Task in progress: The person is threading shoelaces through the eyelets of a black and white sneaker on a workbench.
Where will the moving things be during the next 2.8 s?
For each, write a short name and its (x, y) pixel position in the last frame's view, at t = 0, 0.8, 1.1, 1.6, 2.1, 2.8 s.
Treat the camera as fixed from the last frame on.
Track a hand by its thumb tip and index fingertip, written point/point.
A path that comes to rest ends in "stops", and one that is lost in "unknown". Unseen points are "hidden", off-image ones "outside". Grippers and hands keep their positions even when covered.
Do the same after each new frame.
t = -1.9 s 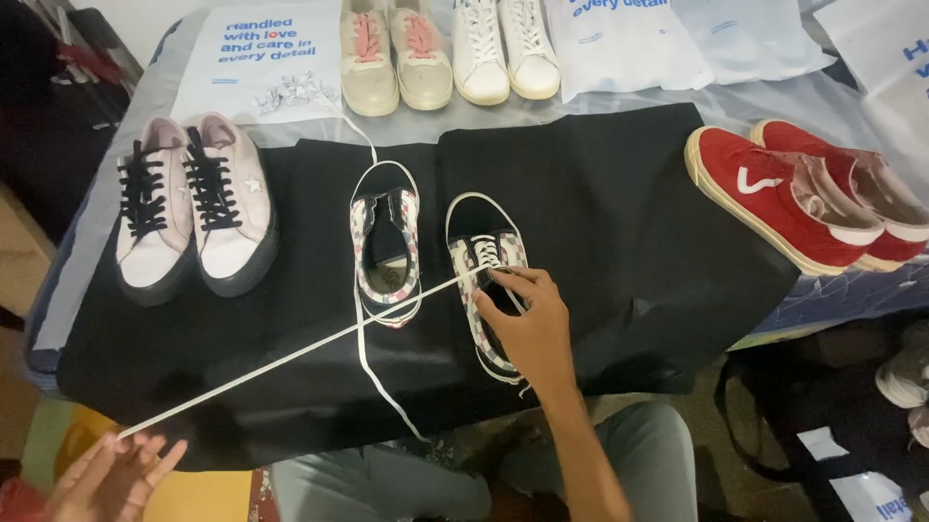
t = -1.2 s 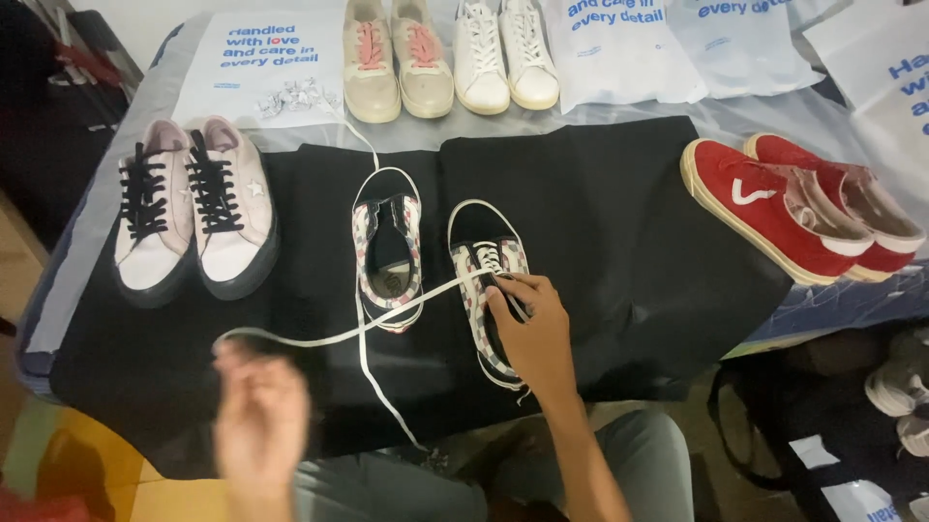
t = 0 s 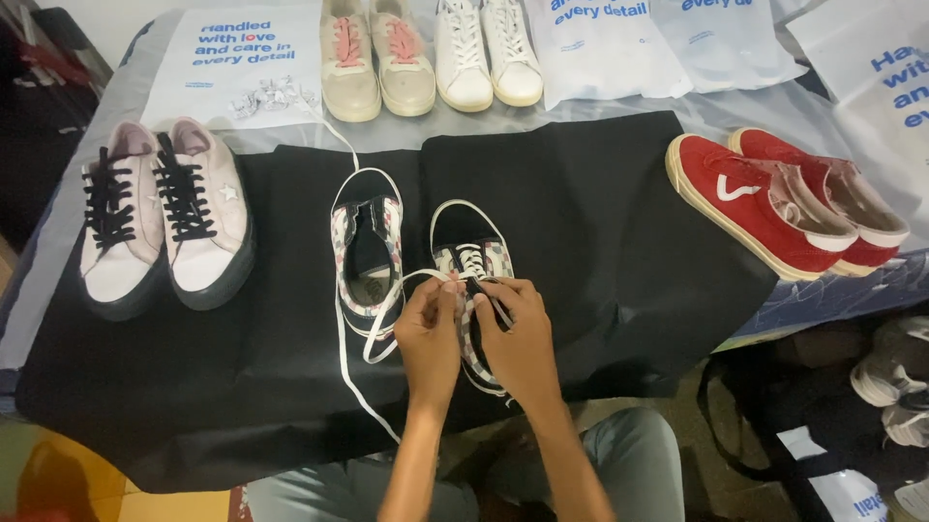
right hand: (480, 295)/(478, 286) (484, 291)/(479, 287) (485, 302)/(478, 294) (482, 302)/(478, 298) (479, 301)/(477, 297) (480, 304)/(482, 306)

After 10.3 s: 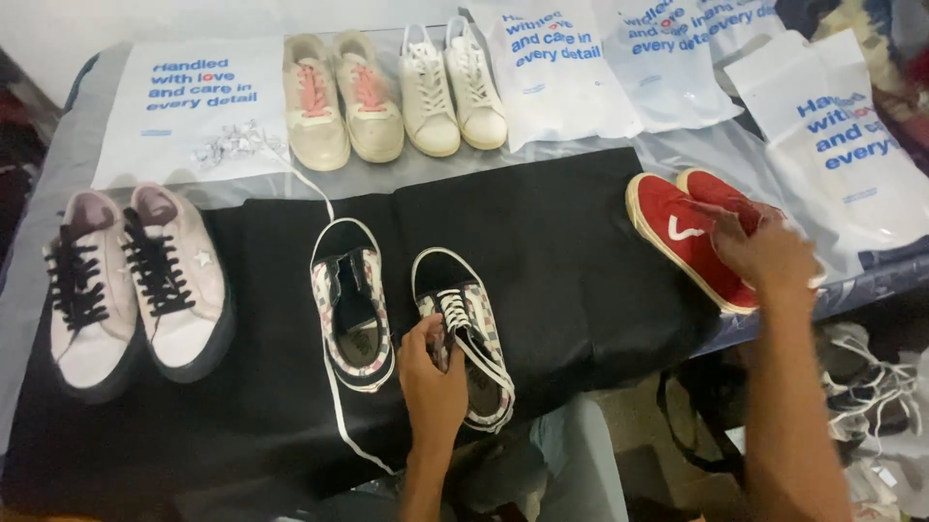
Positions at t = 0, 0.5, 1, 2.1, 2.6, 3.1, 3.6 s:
white shoelace: (483, 357) (483, 357) (483, 357) (475, 358) (483, 361) (485, 372) (494, 390)
pair of red sneakers: (718, 236) (746, 207) (744, 226) stops
left hand: (455, 344)/(443, 319) (455, 348)/(442, 321) (456, 345)/(442, 318) (456, 345)/(444, 321) (455, 356)/(443, 335) (453, 362)/(445, 353) (455, 363)/(447, 347)
right hand: (713, 215)/(762, 216) (752, 183)/(789, 211) (589, 182)/(605, 151) (486, 342)/(476, 327) (506, 375)/(510, 382) (512, 381)/(510, 389) (496, 409)/(510, 405)

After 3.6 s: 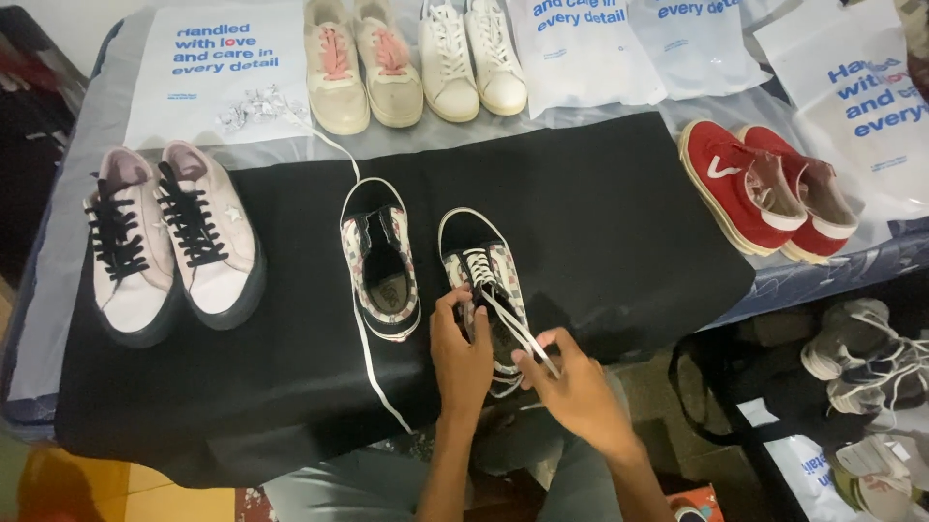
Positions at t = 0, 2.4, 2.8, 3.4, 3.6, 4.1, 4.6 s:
white shoelace: (520, 331) hidden (519, 390) (493, 321) (478, 308) (491, 293) (489, 290)
left hand: (479, 311)/(471, 296) (502, 300)/(499, 300) (512, 300)/(504, 300) (474, 315)/(488, 320) (457, 326)/(471, 333) (337, 375)/(365, 370) (210, 418)/(220, 422)

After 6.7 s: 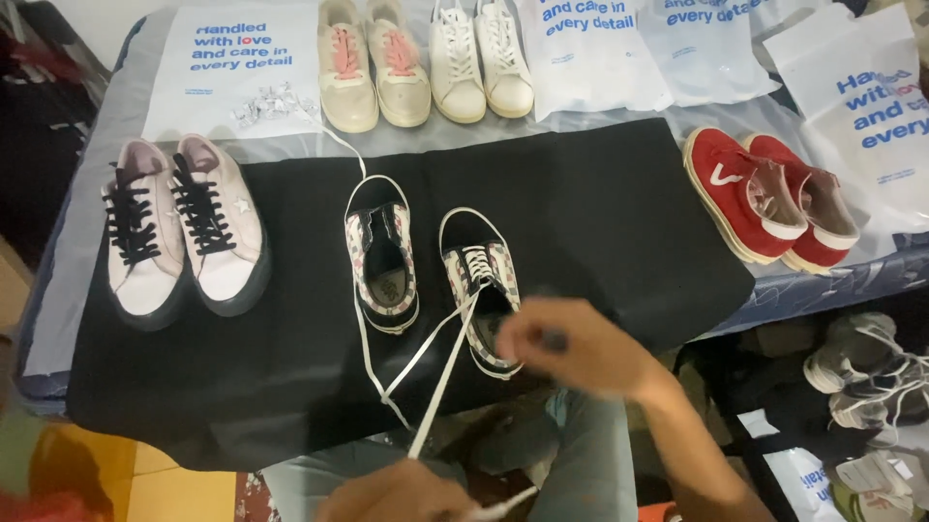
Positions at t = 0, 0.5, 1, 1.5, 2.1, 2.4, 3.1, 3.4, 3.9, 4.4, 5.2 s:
black and white patterned sneaker: (480, 290) (480, 288) (463, 240) (466, 241) (466, 238) (467, 237) (467, 237) (466, 239) (467, 241) (470, 243) (479, 242)
white shoelace: hidden (458, 315) (447, 248) (462, 217) (464, 213) (463, 213) (465, 212) (466, 219) (473, 222) (518, 222) (591, 223)
right hand: (506, 360)/(504, 366) (497, 284)/(497, 285) (474, 230)/(478, 226) (482, 231)/(478, 233) (489, 230)/(480, 243) (488, 229)/(480, 244) (490, 228)/(478, 232) (483, 229)/(477, 225) (494, 219)/(490, 219) (581, 208)/(577, 207) (729, 218)/(724, 219)

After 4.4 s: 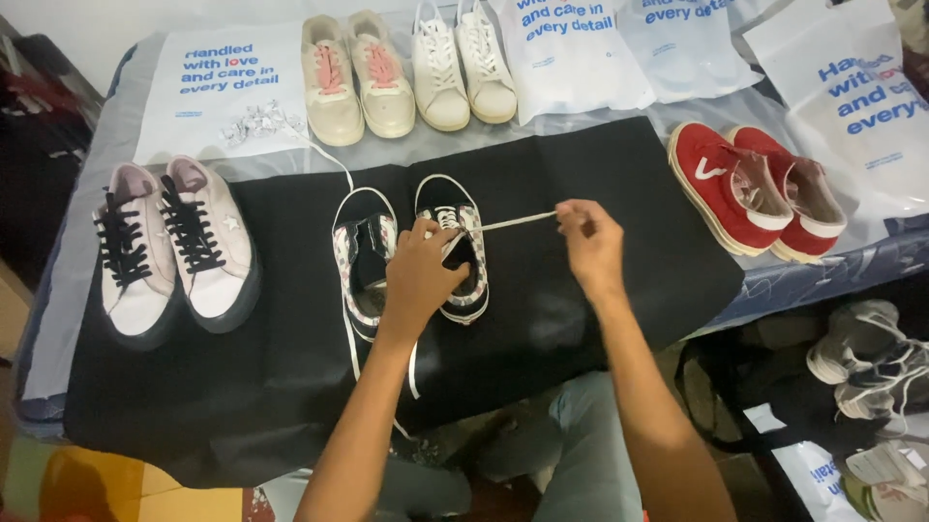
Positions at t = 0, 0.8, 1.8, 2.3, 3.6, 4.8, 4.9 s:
white shoelace: (501, 225) (574, 223) (598, 231) (601, 239) (445, 240) (477, 215) (501, 207)
left hand: (467, 264)/(455, 236) (467, 263)/(457, 237) (467, 259)/(458, 230) (442, 243)/(446, 234) (329, 356)/(336, 368) (441, 247)/(435, 240) (445, 241)/(437, 235)
right hand: (562, 208)/(559, 208) (709, 210)/(705, 212) (769, 227)/(762, 230) (768, 242)/(759, 248) (623, 244)/(613, 223) (606, 116)/(605, 136) (642, 90)/(630, 108)

